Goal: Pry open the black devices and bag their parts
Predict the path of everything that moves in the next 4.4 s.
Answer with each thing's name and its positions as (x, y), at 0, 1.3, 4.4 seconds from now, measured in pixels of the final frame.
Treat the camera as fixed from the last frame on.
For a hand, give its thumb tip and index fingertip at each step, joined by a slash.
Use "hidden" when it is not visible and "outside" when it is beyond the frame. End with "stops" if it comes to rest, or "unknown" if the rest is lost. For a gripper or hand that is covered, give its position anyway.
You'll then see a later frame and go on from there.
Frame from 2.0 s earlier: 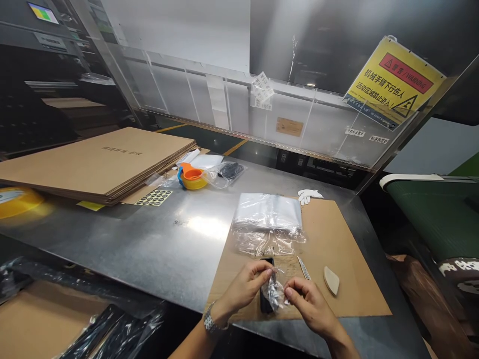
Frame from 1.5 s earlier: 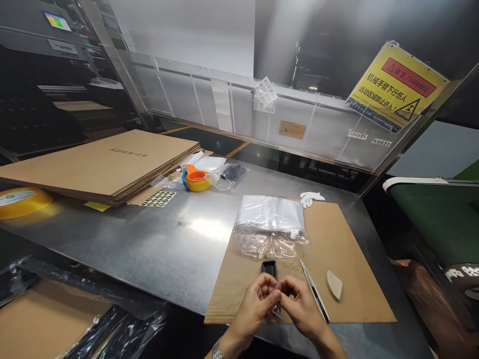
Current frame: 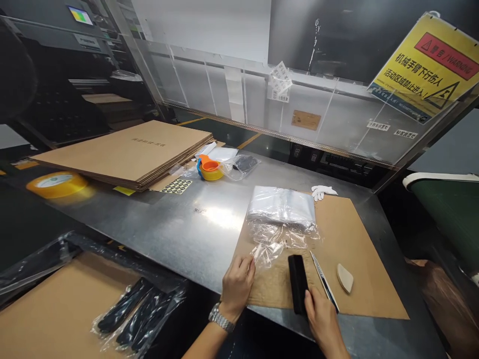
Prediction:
clear plastic bag: (266, 255) (276, 276) hidden
left hand: (252, 261)/(256, 260) (281, 306)/(291, 299) (284, 286)/(283, 269)
right hand: (304, 291)/(303, 306) (295, 295)/(293, 281) (314, 309)/(312, 287)

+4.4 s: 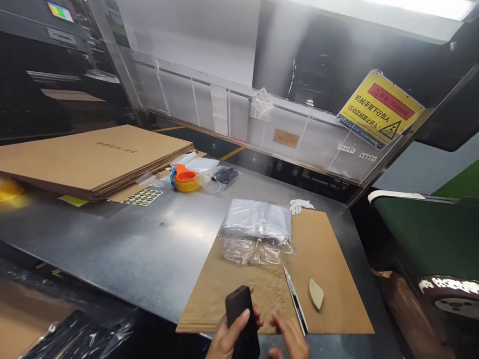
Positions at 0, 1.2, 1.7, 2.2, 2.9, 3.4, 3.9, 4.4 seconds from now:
black plastic casing: (242, 321) outside (230, 349) outside (241, 339) (234, 349) (243, 350) (249, 354)
beige wedge-shaped eraser: (316, 293) outside (248, 342) (245, 323) outside outside (275, 327) (308, 291)
left hand: (248, 307)/(251, 288) outside (229, 340)/(237, 286) (237, 307)/(264, 316) (238, 304)/(258, 305) (236, 304)/(244, 312) (256, 327)/(256, 304) outside/(260, 321)
right hand: (280, 331)/(280, 306) outside/(233, 350) outside/(248, 327) (256, 336)/(253, 317) outside outside (308, 285)/(310, 282) (266, 337)/(260, 329)

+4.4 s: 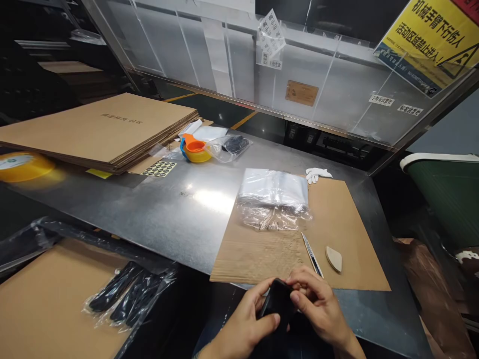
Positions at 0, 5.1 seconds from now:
black plastic casing: (275, 307) (220, 274)
utility knife: (312, 255) (257, 323)
left hand: (282, 316)/(283, 280) (188, 275)/(192, 246)
right hand: (291, 296)/(285, 289) (272, 327)/(262, 310)

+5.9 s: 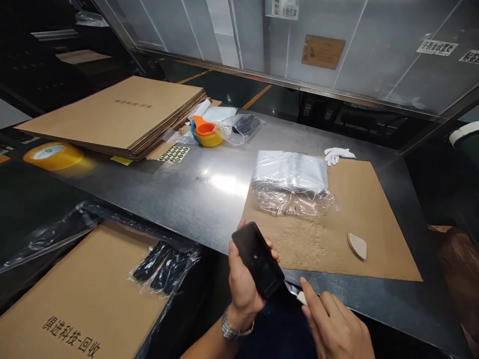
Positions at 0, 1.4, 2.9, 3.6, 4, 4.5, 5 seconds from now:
black plastic casing: (257, 260) (267, 264) (292, 295) (293, 315) (286, 288) (292, 311) (288, 300)
utility knife: (302, 297) (303, 300) (302, 289) (327, 267) (311, 298) (334, 271) (334, 242)
left hand: (238, 239)/(242, 220) (249, 238)/(257, 221) (290, 259)/(302, 258) (292, 268)/(310, 295) (278, 254)/(283, 244) (291, 266)/(301, 264) (286, 259)/(312, 300)
right hand: (307, 311)/(302, 281) (311, 306)/(314, 320) (290, 295)/(304, 301) (312, 266)/(316, 283) (295, 314)/(296, 299) (315, 263)/(317, 276) (330, 243)/(329, 246)

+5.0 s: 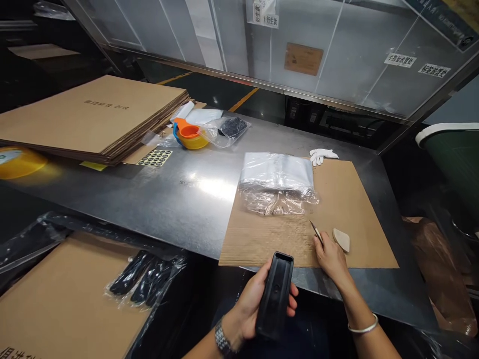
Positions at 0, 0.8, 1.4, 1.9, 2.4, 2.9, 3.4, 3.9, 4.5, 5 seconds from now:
black plastic casing: (275, 296) (277, 256) (280, 291) (282, 293) (283, 293) (282, 292) (283, 295) (284, 297) (283, 298) (282, 304)
utility knife: (320, 237) (313, 284) (296, 279) (295, 279) (295, 279) (300, 273) (295, 277) (294, 277) (307, 275) (299, 262)
left hand: (273, 257)/(297, 293) (260, 249)/(262, 232) (276, 282)/(270, 252) (278, 283)/(269, 255) (278, 282)/(270, 255) (279, 282)/(270, 258) (281, 289)/(270, 260) (282, 291)/(272, 262) (282, 292)/(282, 266) (281, 302)/(286, 274)
right hand: (316, 238)/(315, 242) (300, 277)/(301, 265) (301, 285)/(293, 271) (297, 285)/(292, 273) (298, 286)/(293, 273) (303, 277)/(295, 269) (297, 282)/(290, 272) (297, 282)/(291, 272) (293, 276)/(290, 279) (284, 267)/(289, 276)

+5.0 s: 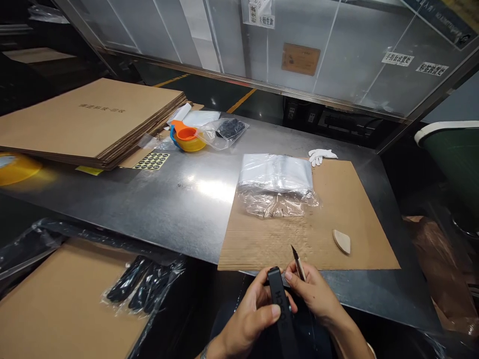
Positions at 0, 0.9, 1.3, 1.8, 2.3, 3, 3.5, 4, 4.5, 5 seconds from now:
utility knife: (299, 266) (314, 310) (314, 318) (320, 327) (320, 315) (320, 294) (309, 309) (309, 313) stops
left hand: (281, 309)/(287, 279) (276, 315)/(285, 270) (279, 316)/(286, 271) (283, 315)/(287, 273) (287, 311)/(287, 277) (289, 317)/(287, 281) (288, 324)/(287, 282) (289, 326)/(289, 279) (289, 329)/(291, 281) (285, 331)/(291, 282)
right hand: (285, 272)/(290, 281) (289, 306)/(287, 298) (292, 308)/(285, 298) (294, 309)/(288, 310) (297, 304)/(293, 307) (300, 299)/(292, 291) (308, 316)/(306, 316) (308, 316)/(304, 315) (307, 319)/(305, 320) (307, 322)/(305, 324)

